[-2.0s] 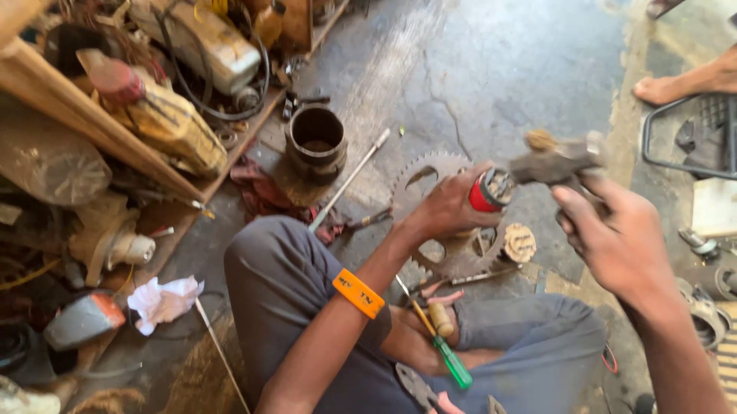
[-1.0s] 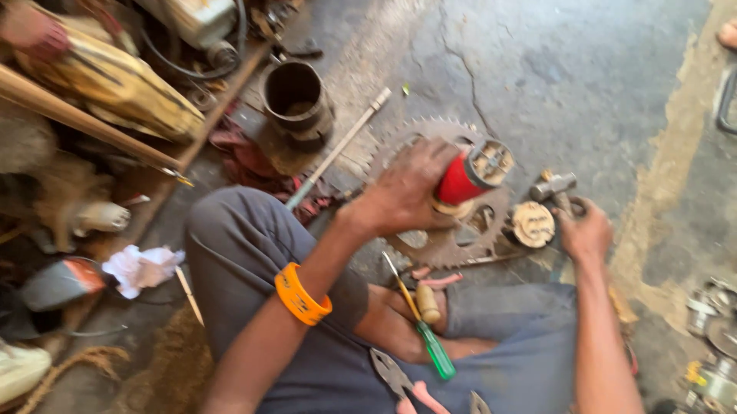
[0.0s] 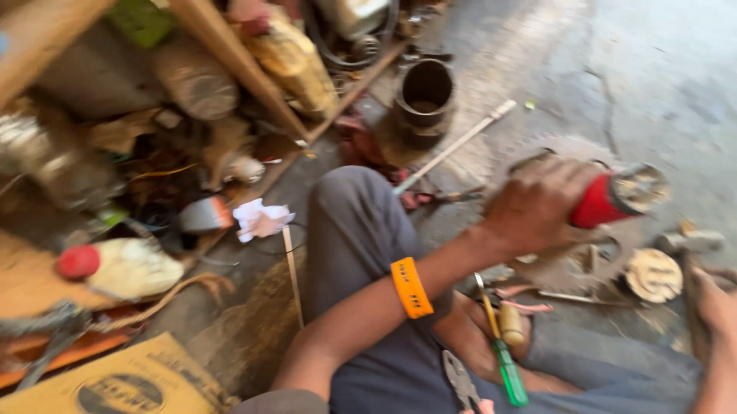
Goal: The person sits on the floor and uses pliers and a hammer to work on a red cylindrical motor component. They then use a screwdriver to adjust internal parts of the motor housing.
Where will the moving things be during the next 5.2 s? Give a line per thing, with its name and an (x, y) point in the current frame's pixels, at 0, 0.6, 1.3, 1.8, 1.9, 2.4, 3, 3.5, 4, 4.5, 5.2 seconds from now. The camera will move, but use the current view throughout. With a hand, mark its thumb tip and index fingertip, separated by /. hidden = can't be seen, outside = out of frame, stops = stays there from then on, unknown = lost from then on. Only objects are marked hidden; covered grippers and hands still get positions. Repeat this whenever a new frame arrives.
red cylindrical motor: (605, 200) (588, 205) (617, 215) (608, 196) (589, 188) (634, 200) (559, 245) (461, 285) (522, 265) (543, 255) (531, 260)
metal sprocket stand with legs: (564, 213) (564, 213) (564, 213) (564, 213) (564, 213) (564, 213) (564, 213) (559, 219) (587, 126) (595, 122) (595, 122)
left hand: (606, 237)/(599, 169) (574, 247)/(587, 185) (584, 247)/(612, 168) (599, 223)/(665, 199) (601, 214)/(654, 193) (660, 225)/(619, 138) (508, 227)/(562, 221) (439, 287)/(466, 262) (501, 255)/(511, 244) (523, 245)/(538, 241) (532, 284)/(536, 242)
right hand: (679, 268)/(690, 268) (709, 300)/(718, 298) (688, 291)/(691, 286) (692, 289)/(692, 282) (689, 289)/(689, 283) (681, 289)/(681, 283) (700, 287)/(701, 279) (582, 263)/(569, 257) (632, 160)/(607, 163) (536, 292)/(575, 245) (527, 282)/(556, 247)

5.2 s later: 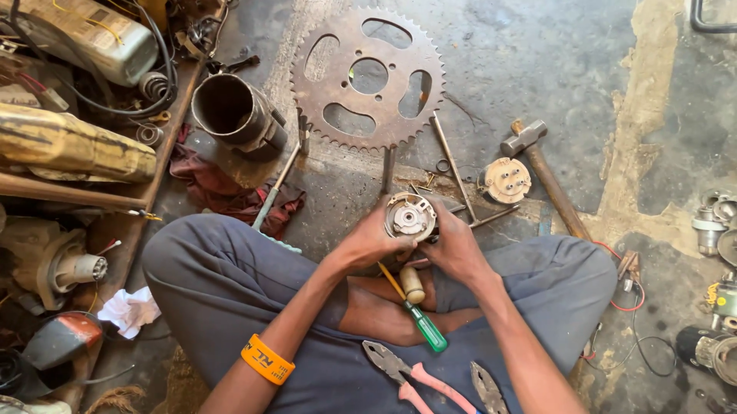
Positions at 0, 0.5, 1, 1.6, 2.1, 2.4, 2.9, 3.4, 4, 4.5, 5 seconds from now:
round beige end cap with metal pins: (506, 181) (506, 181) (512, 181) (554, 175) (552, 173) (550, 172) (547, 172) (539, 177) (539, 179) (544, 172) (543, 167)
left hand: (415, 244)/(407, 200) (411, 258)/(395, 191) (389, 228)/(378, 180) (381, 194)/(377, 179) (391, 194)/(390, 187) (395, 203)/(395, 192) (398, 206)/(399, 193) (401, 212)/(401, 196) (400, 210)/(400, 196) (405, 208)/(405, 196) (458, 155)/(455, 159)
right hand: (415, 242)/(422, 198) (430, 233)/(430, 200) (489, 184)/(537, 159) (598, 175)/(536, 161) (589, 176)/(533, 155) (585, 176)/(532, 157) (585, 180)/(530, 159) (580, 182)/(522, 160) (588, 178)/(521, 157) (583, 179)/(536, 150) (584, 173)/(533, 147)

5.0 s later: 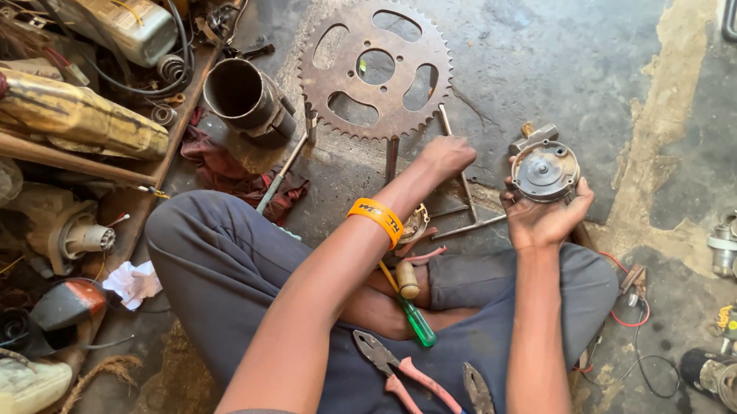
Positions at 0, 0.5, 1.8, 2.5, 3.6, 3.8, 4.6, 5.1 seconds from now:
round beige end cap with metal pins: (545, 171) (510, 183) (502, 181) (498, 184) stops
left hand: (463, 157)/(459, 161) (422, 206)/(419, 192) (412, 229)/(410, 203) (412, 226)/(414, 202) (412, 233)/(408, 221) (412, 232)/(409, 222) (416, 229)/(411, 205) (414, 221)/(411, 212)
right hand: (586, 179)/(536, 151) (556, 183)/(513, 159) (544, 177)/(502, 161) (539, 179)/(498, 163) (536, 177)/(494, 164) stops

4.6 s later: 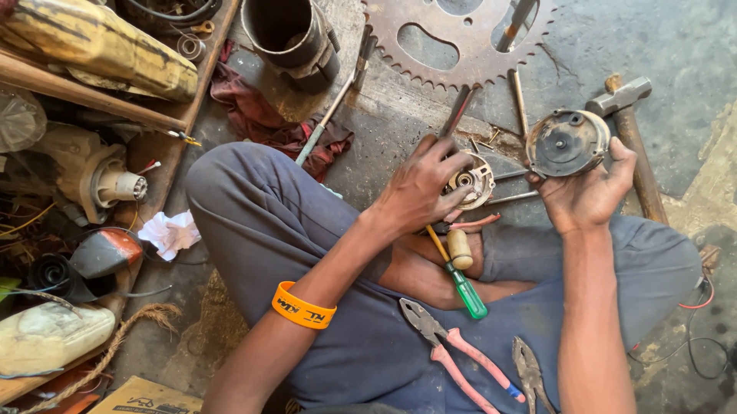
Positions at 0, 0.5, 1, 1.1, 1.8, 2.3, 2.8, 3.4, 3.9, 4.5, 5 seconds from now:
red cylindrical motor: (468, 182) (470, 182) (470, 181) (470, 181) (469, 182) (469, 184) (483, 172) (472, 176) (479, 171) (496, 169) (497, 165)
round beige end cap with metal pins: (567, 144) (568, 144) (570, 144) (571, 144) (569, 144) (572, 145) (583, 163) (499, 175) (495, 170) (601, 185) (567, 164)
left hand: (470, 191)/(467, 162) (469, 182)/(468, 171) (465, 192)/(471, 162) (467, 194)/(473, 163) (470, 194)/(474, 162) (470, 189)/(472, 147) (470, 206)/(458, 130) (463, 197)/(461, 154) (463, 191)/(470, 149) (469, 184)/(474, 142) (485, 182)/(487, 132)
right hand: (620, 140)/(566, 119) (622, 140)/(568, 119) (626, 140)/(570, 119) (627, 139)/(570, 119) (626, 140)/(570, 119) (626, 140)/(569, 119) (648, 153)/(591, 130) (483, 195)/(516, 143) (471, 188)/(507, 140) (677, 178)/(595, 148) (613, 161)/(592, 129)

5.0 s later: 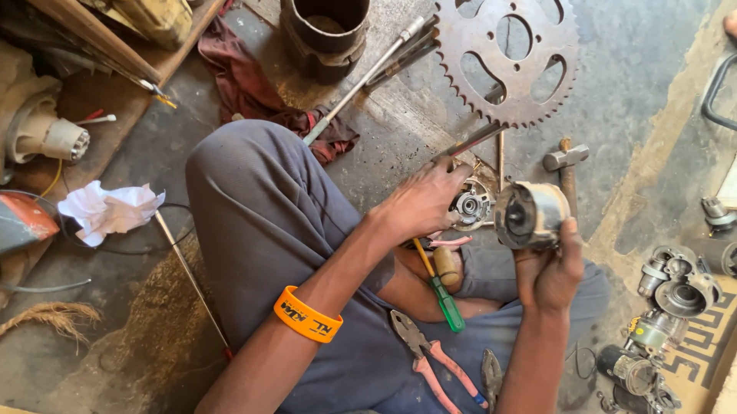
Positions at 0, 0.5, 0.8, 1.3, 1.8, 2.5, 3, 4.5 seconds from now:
red cylindrical motor: (469, 204) (465, 207) (466, 204) (468, 204) (468, 202) (475, 214) (472, 217) (457, 214)
round beige end cap with metal pins: (532, 215) (498, 208) (495, 208) (493, 209) (489, 211) (497, 221) (492, 224) (478, 226)
left hand: (455, 216)/(464, 173) (440, 204)/(457, 181) (442, 205)/(461, 179) (452, 208)/(458, 186) (454, 202)/(457, 183) (465, 223)/(459, 219) (457, 221)/(457, 214) (465, 225)/(475, 205)
right hand: (575, 220)/(548, 192) (490, 215)/(519, 187) (477, 220)/(514, 190) (470, 223)/(510, 188) (469, 232)/(510, 191) (483, 253)/(514, 199) (484, 258)/(507, 186) (477, 263)/(484, 185)

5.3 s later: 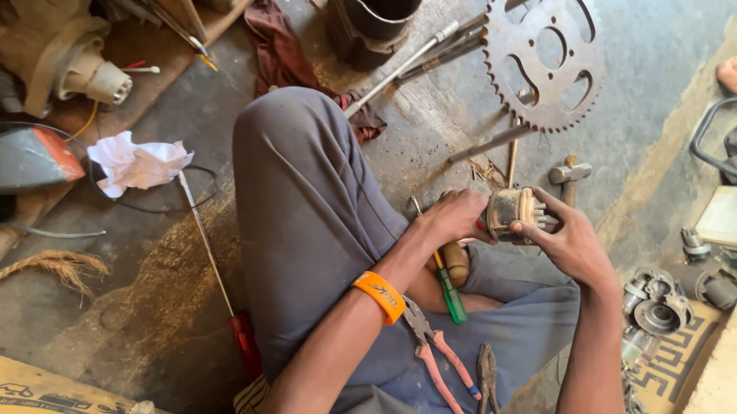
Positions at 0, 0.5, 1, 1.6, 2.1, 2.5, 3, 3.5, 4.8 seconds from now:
red cylindrical motor: (481, 219) (483, 220) (480, 215) (474, 200) (470, 195) (466, 209) (499, 190) (487, 184) (463, 191)
round beige end cap with metal pins: (515, 215) (514, 216) (510, 211) (505, 200) (492, 202) (475, 211) (484, 222) (483, 222) (464, 225)
left hand: (491, 241)/(484, 207) (496, 247)/(483, 205) (491, 240)/(487, 197) (454, 197)/(479, 178) (496, 199)/(483, 188) (487, 200)/(464, 187) (470, 234)/(479, 195) (478, 233)/(479, 196) (480, 220)/(463, 197)
right hand: (512, 226)/(533, 188) (511, 213)/(528, 184) (507, 221)/(522, 184) (486, 216)/(518, 169) (475, 223)/(506, 169) (492, 217)/(473, 201) (486, 251)/(492, 210) (488, 251)/(491, 210) (489, 236)/(466, 207)

